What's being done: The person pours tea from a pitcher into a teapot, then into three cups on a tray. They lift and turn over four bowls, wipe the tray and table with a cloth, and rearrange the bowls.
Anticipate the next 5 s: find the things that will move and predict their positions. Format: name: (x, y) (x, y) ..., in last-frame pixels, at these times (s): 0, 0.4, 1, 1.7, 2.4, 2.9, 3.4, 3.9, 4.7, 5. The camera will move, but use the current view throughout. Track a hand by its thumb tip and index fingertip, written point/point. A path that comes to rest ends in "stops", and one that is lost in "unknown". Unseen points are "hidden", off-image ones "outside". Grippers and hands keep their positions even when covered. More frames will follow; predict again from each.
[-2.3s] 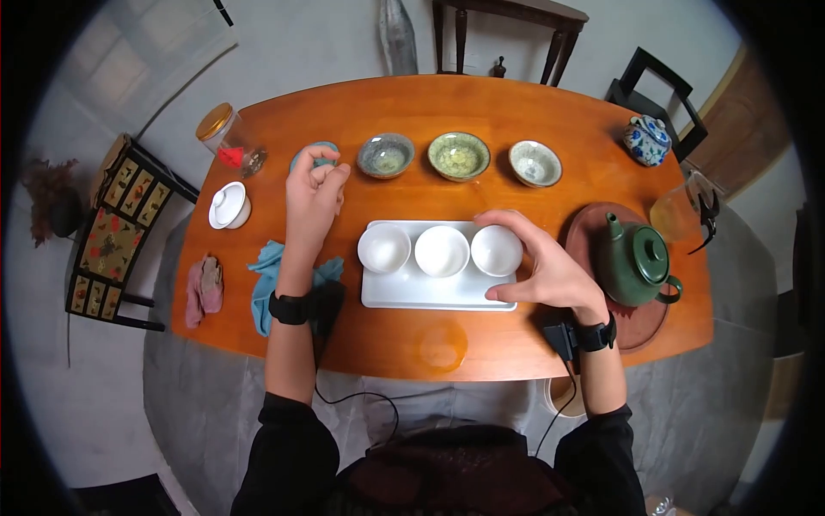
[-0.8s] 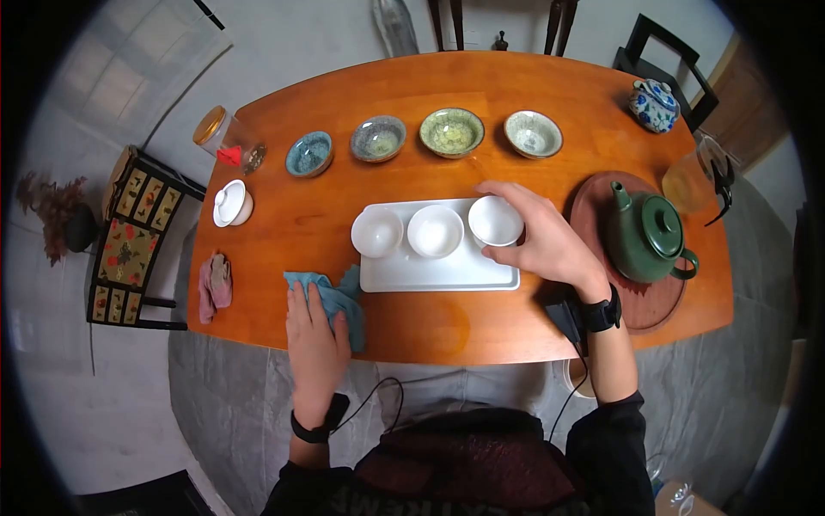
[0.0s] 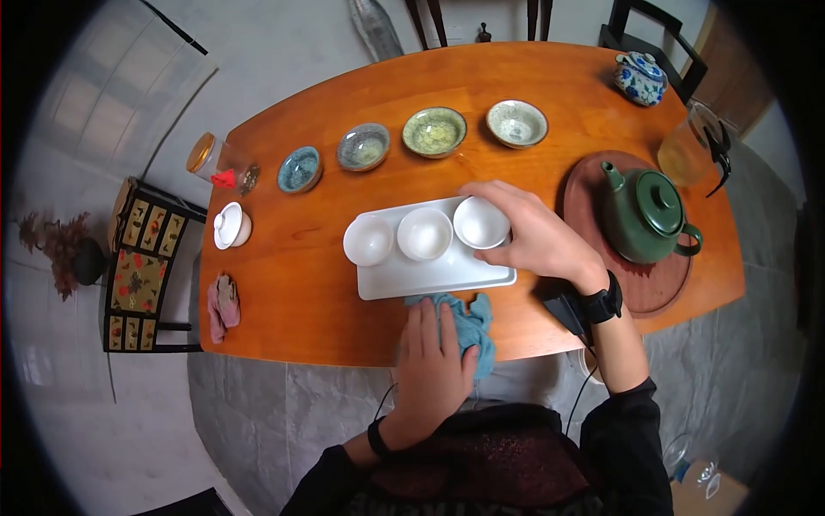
blue cloth: (469, 330) (542, 332) (513, 291) (504, 300) (503, 314) (446, 332) (404, 317) (435, 317) (431, 344) (427, 342)
white teacup: (481, 223) (483, 221) (519, 194) (531, 227) (530, 181) (525, 186) (531, 180) stops
white teacup: (424, 233) (424, 233) (424, 233) (424, 233) (424, 233) (424, 233) (421, 232) (458, 211) (443, 265) (438, 285)
left hand: (467, 351)/(443, 307) (528, 356)/(528, 315) (496, 254)/(521, 243) (493, 254)/(516, 241) (495, 279)/(528, 264) (438, 295)/(470, 279) (381, 286)/(413, 259) (413, 284)/(447, 259) (410, 297)/(438, 257) (406, 288)/(437, 253)
right hand: (482, 251)/(465, 195) (484, 250)/(467, 190) (511, 232)/(511, 146) (530, 264)/(507, 200) (533, 201)/(529, 147) (517, 212)/(516, 143) (431, 268)/(408, 198) (447, 251)/(449, 172) unknown

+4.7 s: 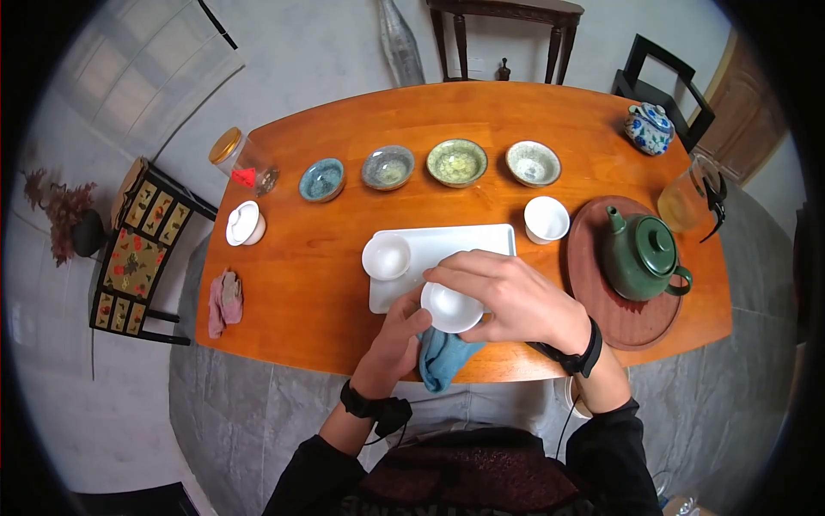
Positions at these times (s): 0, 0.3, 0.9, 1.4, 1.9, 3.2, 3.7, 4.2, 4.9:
blue cloth: (443, 357) (441, 355) (440, 332) (440, 334) (439, 335) (431, 327) (426, 341) (406, 324) (403, 320)
white teacup: (460, 286) (453, 303) (499, 192) (497, 197) (494, 197) (505, 185) stops
white teacup: (385, 257) (385, 257) (385, 257) (385, 257) (385, 257) (407, 258) (390, 299) (444, 189) (429, 202)
left hand: (427, 312)/(450, 280) (424, 303)/(450, 275) (412, 283)/(447, 281) (419, 289)/(448, 284) (420, 295)/(448, 283) (383, 286)/(407, 265) (378, 299)/(393, 266) (347, 286)/(376, 287) (348, 291)/(375, 283)

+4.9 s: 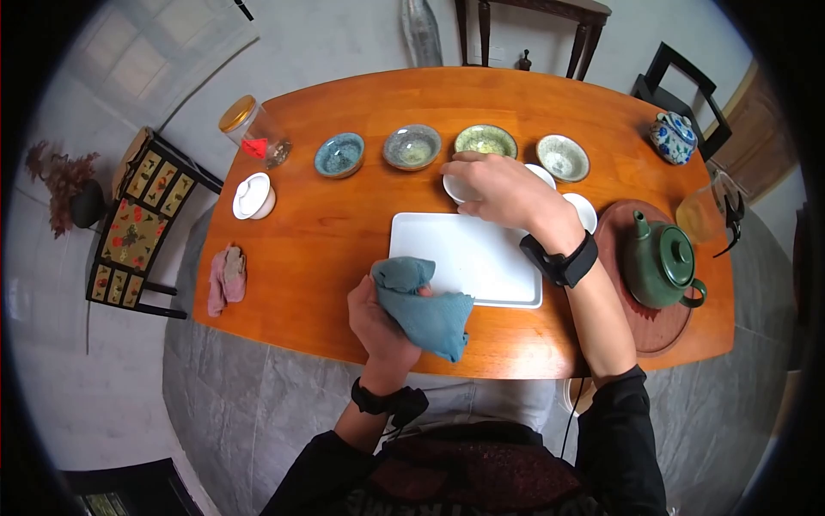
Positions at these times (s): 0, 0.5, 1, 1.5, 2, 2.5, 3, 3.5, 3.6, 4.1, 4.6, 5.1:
blue cloth: (423, 310) (413, 242) (427, 241) (471, 257) (477, 245) (453, 266) (470, 267) (437, 267) (395, 243) (334, 232) (312, 245) (291, 241)
white teacup: (456, 187) (467, 183) (467, 183) (467, 183) (467, 183) (467, 183) (467, 183) (459, 188) (458, 187) (435, 212) (412, 238) (408, 240)
left hand: (365, 275)/(395, 268) (412, 251)/(396, 214) (462, 303)/(416, 238) (468, 312)/(461, 268) (516, 317)/(481, 252) (539, 310)/(516, 244) (508, 313)/(528, 289) (391, 257)/(396, 222) (339, 203)/(338, 164) (257, 183)/(270, 176) (227, 196)/(234, 190) (219, 209)/(232, 198)
right hand: (472, 202)/(452, 175) (492, 172)/(478, 134) (513, 177)/(496, 134) unknown

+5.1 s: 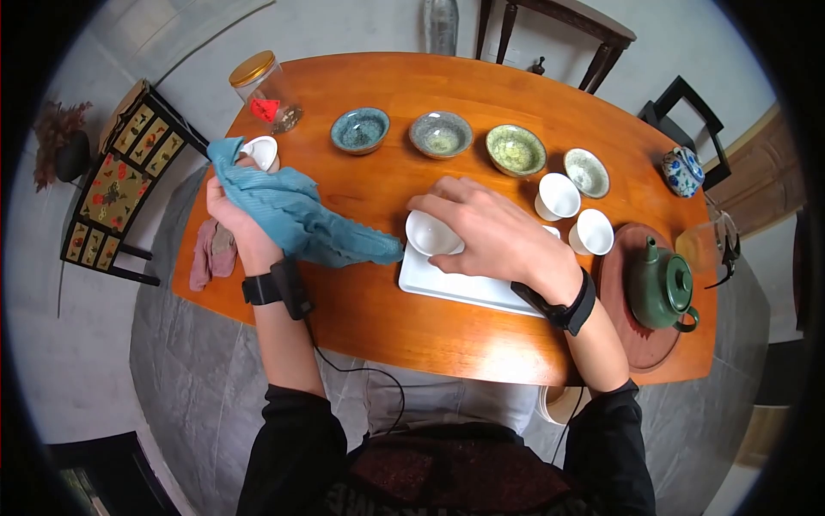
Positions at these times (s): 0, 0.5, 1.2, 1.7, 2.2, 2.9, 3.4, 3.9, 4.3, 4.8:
blue cloth: (294, 217) (314, 203) (321, 206) (322, 204) (320, 202) (322, 202) (315, 204) (342, 218) (349, 190) (348, 217)
white teacup: (592, 232) (592, 232) (592, 232) (592, 232) (589, 230) (552, 246) (548, 252) stops
white teacup: (557, 197) (555, 196) (499, 227) (488, 244) (495, 242) stops
left hand: (218, 171)/(235, 160) (265, 151)/(281, 139) (274, 150)/(291, 138) (277, 150)/(294, 138) (279, 149)/(297, 136) (281, 151)/(297, 135) (276, 150)/(292, 136) (355, 221)/(323, 181) (368, 212)/(347, 173) (367, 159)/(356, 99)
right hand: (444, 258)/(420, 209) (557, 216)/(549, 161) (516, 253)/(493, 205) (503, 271)/(486, 228) (583, 247)/(582, 195) (551, 271)/(547, 222) (540, 287)/(540, 234) (545, 269)/(555, 216) (543, 267)/(553, 219) (548, 259)/(559, 219)

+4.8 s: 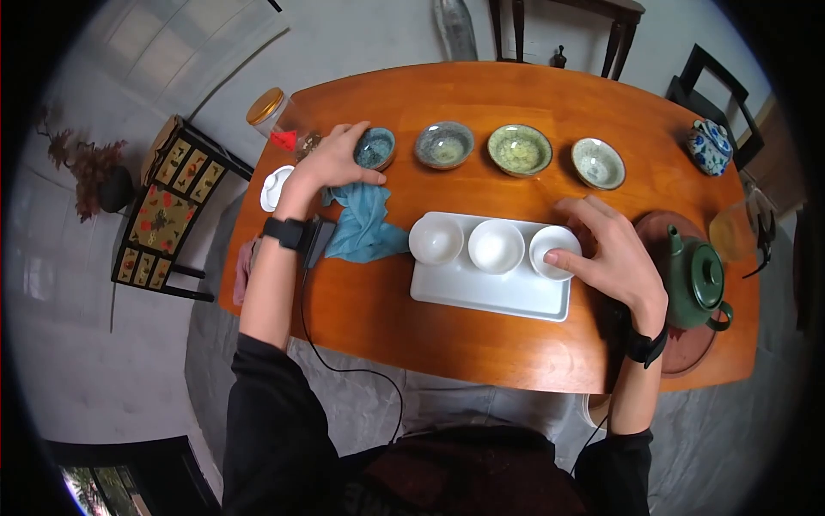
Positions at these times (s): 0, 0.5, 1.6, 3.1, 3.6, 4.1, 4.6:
blue glazed bowl: (375, 148) (400, 116) stops
grey glazed bowl: (443, 146) (443, 146) (457, 107) (450, 108) stops
green glazed bowl: (520, 150) (520, 150) (520, 150) (521, 110) (518, 110) stops
speckled white bowl: (598, 164) (598, 164) (598, 164) (598, 164) (598, 164) (599, 140) (578, 123)
left hand: (379, 176)/(363, 121) (401, 142)/(391, 94) (442, 133)/(458, 85) (506, 132)/(527, 91) (572, 181)/(615, 141) (585, 165)/(608, 128) (584, 143)/(591, 99)
right hand: (549, 260)/(564, 217) (552, 248)/(568, 218) (564, 234)/(578, 224) stops

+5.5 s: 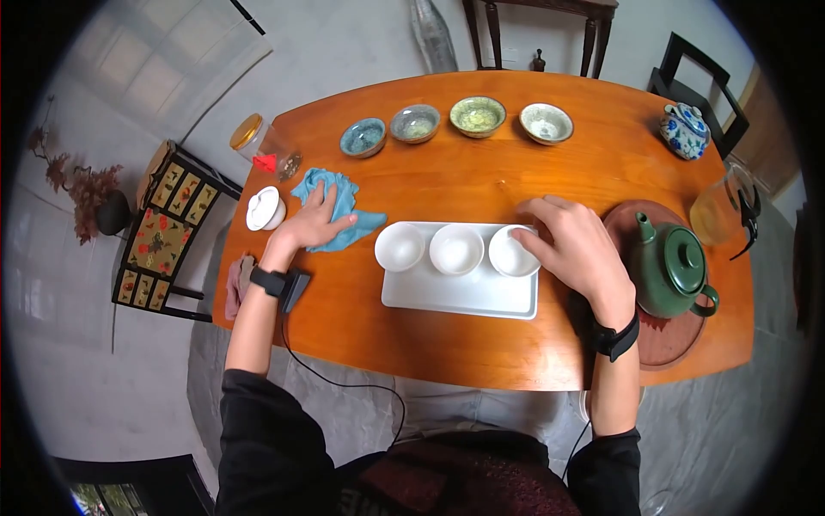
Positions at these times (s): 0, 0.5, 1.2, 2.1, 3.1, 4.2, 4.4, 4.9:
blue cloth: (340, 209) (355, 188) (399, 186) (432, 187) (559, 194) (624, 184) (628, 185) (630, 190)
left hand: (357, 220)/(330, 186) (379, 192)/(350, 166) (420, 188)/(411, 171) (412, 209)/(443, 164) (528, 202)/(540, 186) (621, 190)/(626, 170) (626, 187)/(630, 171) (608, 186)/(608, 183)
right hand: (523, 234)/(531, 222) (523, 235)/(532, 223) (522, 236)/(529, 222) (538, 225)/(538, 222) (533, 230)/(529, 218) (580, 249)/(597, 230) (581, 250)/(596, 231) (649, 227)/(648, 202)

